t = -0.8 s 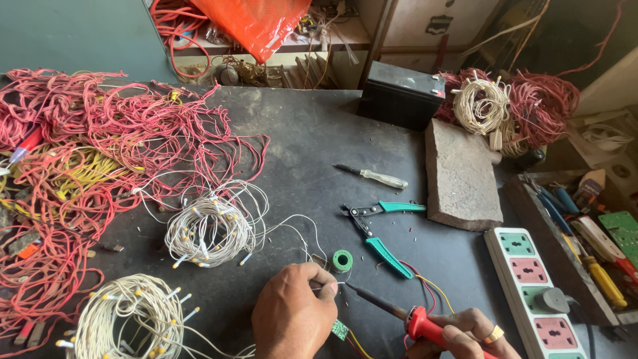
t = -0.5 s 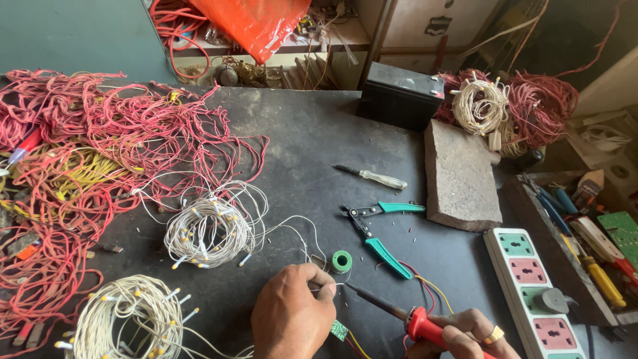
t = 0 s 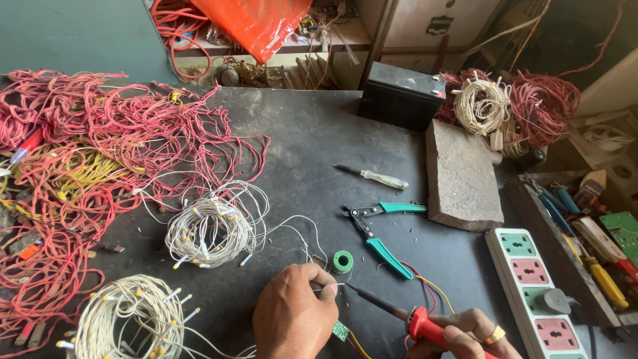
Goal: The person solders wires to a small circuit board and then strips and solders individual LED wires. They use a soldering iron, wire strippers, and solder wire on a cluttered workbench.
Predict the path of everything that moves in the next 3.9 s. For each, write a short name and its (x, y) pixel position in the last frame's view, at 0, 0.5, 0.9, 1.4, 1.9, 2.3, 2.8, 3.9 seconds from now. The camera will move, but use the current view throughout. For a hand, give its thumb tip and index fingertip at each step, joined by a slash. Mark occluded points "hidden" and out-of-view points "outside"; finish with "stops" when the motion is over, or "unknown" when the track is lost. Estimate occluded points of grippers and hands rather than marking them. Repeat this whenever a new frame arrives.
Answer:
red-handled soldering iron: (419, 322) (428, 319) (434, 319) (470, 294) (468, 250) (471, 262) (452, 322) (406, 338)
left hand: (330, 289)/(327, 292) (329, 291)/(325, 292) (328, 290)/(323, 288) (327, 290)/(318, 283) (317, 298)/(315, 290) (323, 297)/(317, 289) (326, 294)/(321, 289) (328, 290)/(322, 291)
right hand: (451, 326)/(441, 325) (467, 326)/(456, 325) (478, 319)/(465, 317) (513, 294)/(491, 290) (478, 263)/(470, 258) (479, 262)/(473, 256) (485, 330)/(472, 328) (437, 339)/(434, 344)

